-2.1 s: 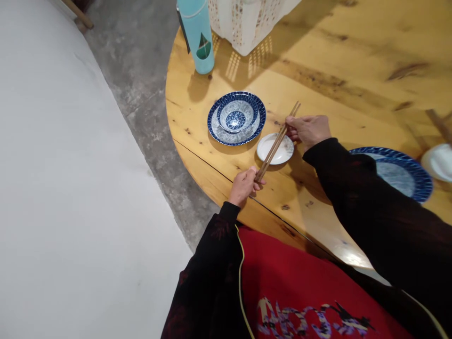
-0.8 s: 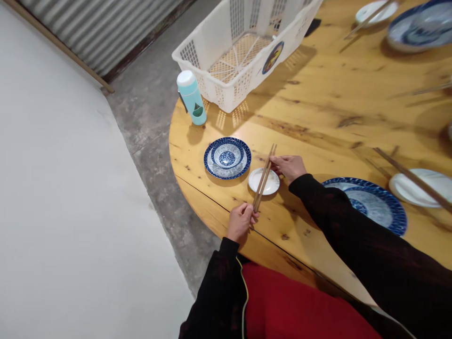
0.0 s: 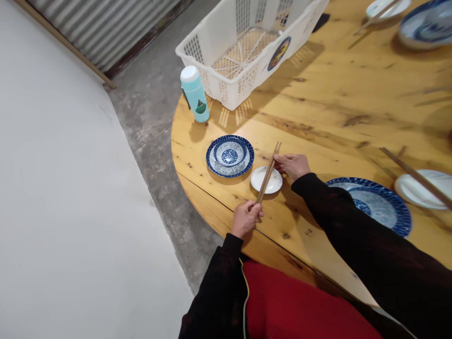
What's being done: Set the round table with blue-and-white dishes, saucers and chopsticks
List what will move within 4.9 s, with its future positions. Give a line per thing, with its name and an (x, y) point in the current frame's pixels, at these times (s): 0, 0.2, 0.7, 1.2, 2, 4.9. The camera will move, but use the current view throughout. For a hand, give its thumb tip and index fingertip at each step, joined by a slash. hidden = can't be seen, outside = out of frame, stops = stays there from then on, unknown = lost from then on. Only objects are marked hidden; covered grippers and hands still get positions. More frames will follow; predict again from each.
pair of wooden chopsticks: (268, 174) (269, 174) (266, 175) (266, 175) (266, 175) (274, 165)
left hand: (260, 205)/(261, 212) (260, 205)/(260, 211) (236, 218)/(239, 222) (243, 218)/(245, 221) (292, 253)/(283, 257) (270, 180)/(243, 174)
right hand: (272, 157)/(273, 161) (274, 157)/(275, 162) (289, 175)/(287, 172) (306, 253)/(301, 251) (400, 291)/(378, 282) outside

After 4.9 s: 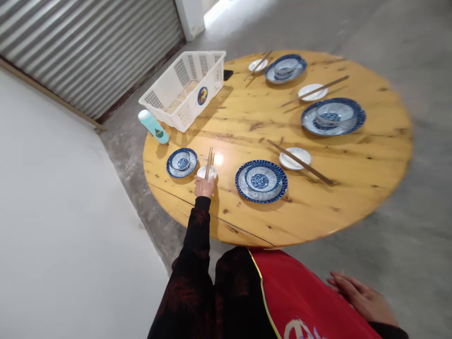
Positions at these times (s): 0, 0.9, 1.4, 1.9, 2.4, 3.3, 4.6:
pair of wooden chopsticks: (209, 166) (293, 157) (314, 154) outside outside outside (390, 32)
pair of wooden chopsticks: (300, 162) (300, 162) (304, 160) (424, 115) outside outside (365, 60)
pair of wooden chopsticks: (316, 90) (316, 90) (316, 90) (316, 90) (316, 90) (316, 90) (361, 63)
left hand: (212, 177)/(197, 177) (298, 173)/(300, 182) (306, 160)/(316, 164) (441, 134)/(427, 159) outside outside (391, 34)/(378, 54)
right hand: (336, 276)/(332, 276) (410, 267)/(397, 267) unknown

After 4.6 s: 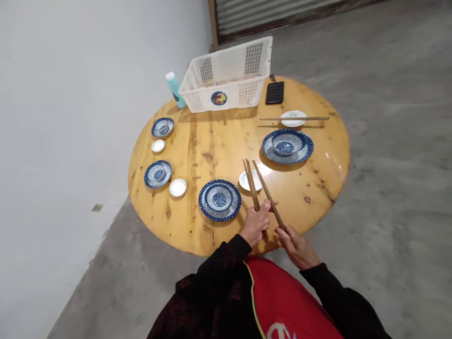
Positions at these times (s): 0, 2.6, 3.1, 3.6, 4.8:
pair of wooden chopsticks: (253, 191) outside outside (366, 123) (308, 108)
pair of wooden chopsticks: (254, 194) outside outside (377, 117) (315, 101)
pair of wooden chopsticks: (269, 198) outside outside (376, 118) (310, 107)
pair of wooden chopsticks: (295, 119) (295, 119) (295, 119) (295, 119) (312, 103)
right hand: (277, 230)/(278, 237) (437, 181)/(408, 194) outside (440, 120)/(408, 137) (340, 113)/(341, 122)

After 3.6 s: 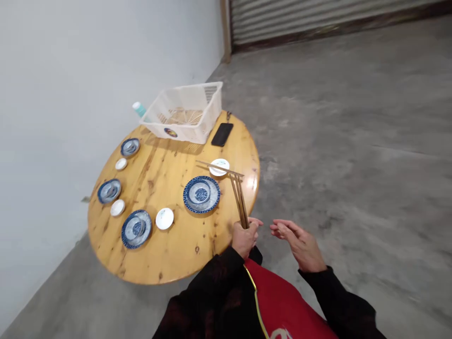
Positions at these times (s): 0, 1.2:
pair of wooden chopsticks: (240, 203) (213, 174)
pair of wooden chopsticks: (240, 203) (213, 174)
pair of wooden chopsticks: (240, 203) (213, 174)
left hand: (261, 220)/(260, 226) (231, 169)/(236, 176)
right hand: (276, 223)/(272, 224) (242, 182)/(247, 189)

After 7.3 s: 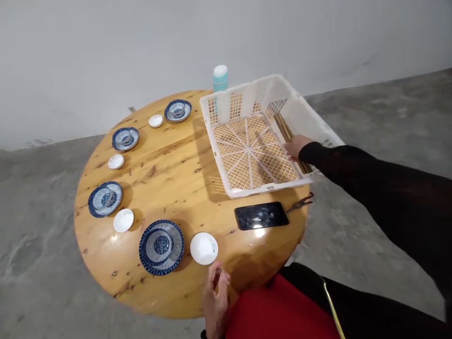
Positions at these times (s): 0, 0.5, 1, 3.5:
left hand: (223, 271)/(222, 267) (231, 259)/(230, 256) (231, 261)/(230, 257) outside

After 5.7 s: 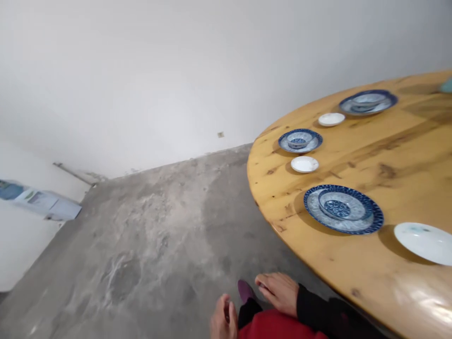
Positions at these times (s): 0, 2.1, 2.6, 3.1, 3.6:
left hand: (232, 303)/(231, 298) (209, 148)/(211, 152) (234, 132)/(238, 135) (260, 111)/(262, 114) (329, 85)/(328, 89)
right hand: (261, 289)/(258, 292) (212, 138)/(211, 138) (234, 127)/(232, 130) (253, 120)/(252, 123) (270, 113)/(270, 119)

